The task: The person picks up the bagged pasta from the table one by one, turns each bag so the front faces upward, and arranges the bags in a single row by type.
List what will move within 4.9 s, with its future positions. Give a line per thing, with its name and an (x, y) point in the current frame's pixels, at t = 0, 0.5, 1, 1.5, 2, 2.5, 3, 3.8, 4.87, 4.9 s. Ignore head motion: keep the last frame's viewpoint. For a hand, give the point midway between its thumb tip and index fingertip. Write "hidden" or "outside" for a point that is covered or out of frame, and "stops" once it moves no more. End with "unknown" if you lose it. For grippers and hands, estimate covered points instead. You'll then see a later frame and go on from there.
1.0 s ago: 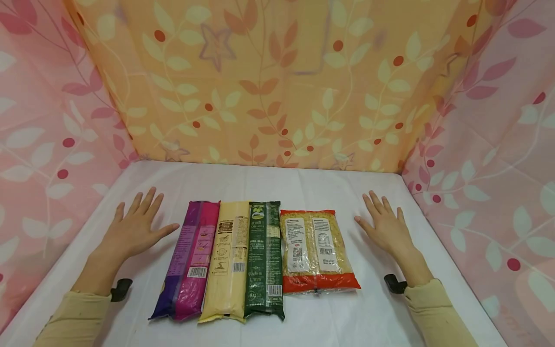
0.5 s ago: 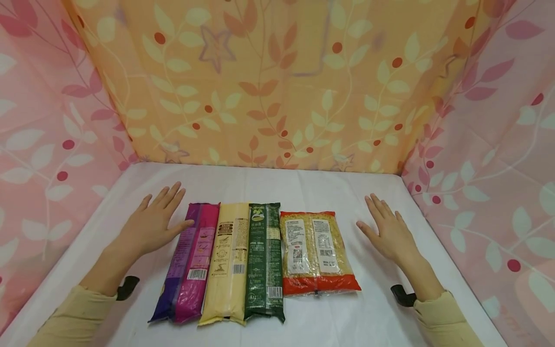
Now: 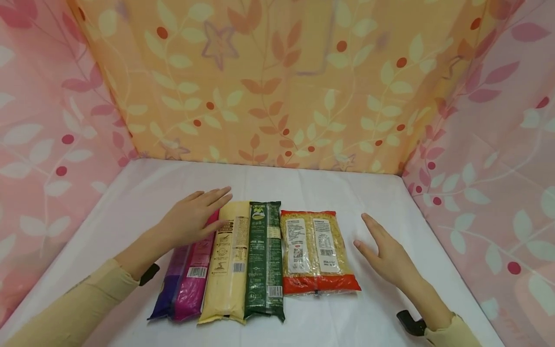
red and clear bag of short pasta: (317, 251) (317, 251) (317, 251) (317, 251) (316, 250) (323, 247) (328, 242) (325, 238) stops
left hand: (227, 210) (269, 220) (291, 227) (299, 235) (301, 236) (306, 234) (310, 226) (331, 186) (337, 185) (337, 185)
right hand: (358, 230) (347, 251) (342, 259) (339, 260) (341, 258) (350, 250) (357, 239) (353, 234) stops

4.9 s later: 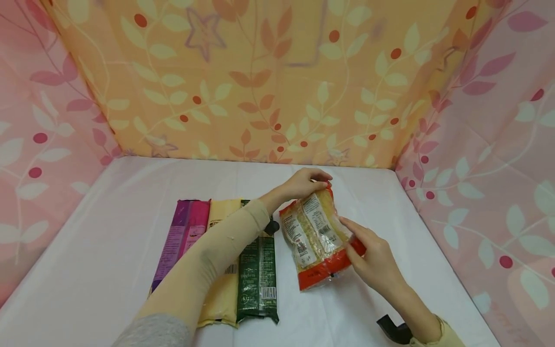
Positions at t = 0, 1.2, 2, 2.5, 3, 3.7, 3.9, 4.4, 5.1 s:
red and clear bag of short pasta: (317, 236) (321, 230) (324, 228) (311, 226) (303, 229) (309, 232) (310, 235) (308, 239) (309, 242)
left hand: (330, 182) (322, 177) (318, 174) (300, 179) (287, 186) (290, 192) (290, 194) (284, 199) (281, 207)
right hand: (342, 233) (362, 237) (352, 239) (324, 252) (296, 265) (286, 268) (284, 268) (315, 261) (332, 257)

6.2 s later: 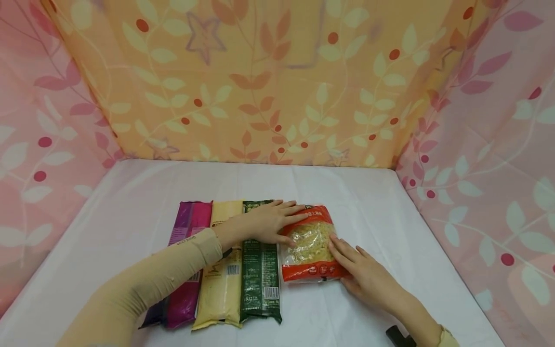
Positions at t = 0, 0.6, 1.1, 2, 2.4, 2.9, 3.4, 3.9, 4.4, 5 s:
red and clear bag of short pasta: (310, 243) (310, 244) (309, 243) (309, 236) (308, 223) (304, 203) (303, 188) (310, 182) (313, 184) (312, 186)
left hand: (302, 231) (299, 234) (291, 212) (294, 205) (295, 194) (292, 178) (288, 165) (293, 162) stops
right hand: (335, 264) (326, 258) (329, 250) (328, 242) (327, 229) (322, 207) (319, 190) (325, 183) (329, 185) (329, 188)

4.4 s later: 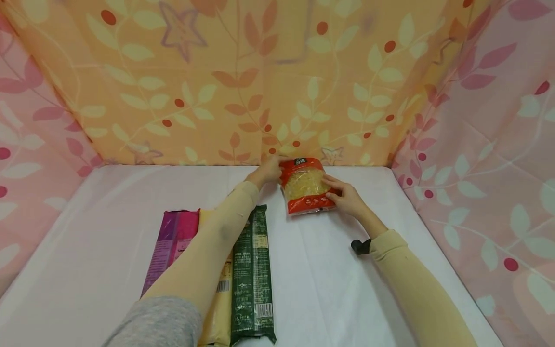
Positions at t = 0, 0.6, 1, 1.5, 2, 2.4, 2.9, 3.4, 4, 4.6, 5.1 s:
left hand: (283, 165) (286, 162) (281, 160) (269, 162) (256, 196) (248, 207) (247, 215) (250, 216) (248, 214) (248, 212) (250, 209)
right hand: (323, 188) (323, 191) (328, 191) (313, 210) (284, 254) (265, 290) (255, 314) (254, 317) (266, 300) (270, 298) (272, 294)

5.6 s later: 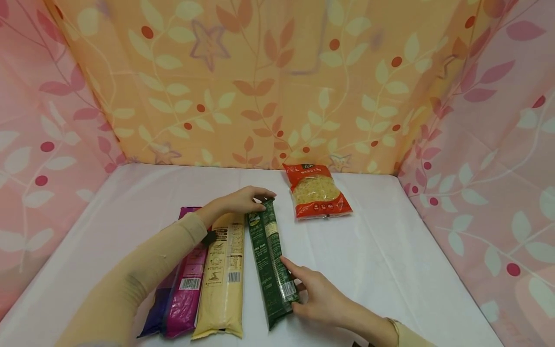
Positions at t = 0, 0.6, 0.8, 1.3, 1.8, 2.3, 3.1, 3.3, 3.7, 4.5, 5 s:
green spaghetti bag: (271, 258) (269, 258) (267, 258) (264, 260) (261, 260) (258, 261) (253, 261) (253, 262) (251, 262) (261, 258) (270, 255)
left hand: (269, 202) (266, 205) (262, 205) (257, 205) (256, 204) (250, 208) (244, 208) (243, 210) (242, 211) (250, 207) (260, 204)
right hand: (284, 283) (278, 285) (274, 287) (272, 292) (263, 297) (269, 289) (266, 288) (263, 287) (261, 287) (271, 279) (282, 273)

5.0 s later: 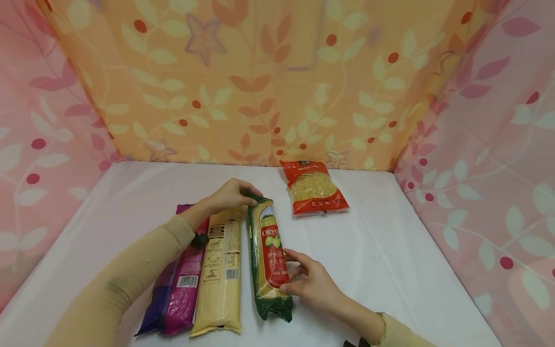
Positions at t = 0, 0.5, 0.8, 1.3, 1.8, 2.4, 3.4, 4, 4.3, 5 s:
green spaghetti bag: (268, 253) (268, 256) (269, 255) (269, 255) (271, 235) (262, 208) (258, 197) stops
left hand: (258, 202) (259, 201) (259, 200) (258, 200) (260, 185) (252, 165) (252, 165) (250, 166) (246, 166) (232, 191)
right hand: (280, 270) (277, 264) (276, 262) (276, 260) (279, 240) (269, 211) (264, 200) (264, 206) (267, 212) (250, 257)

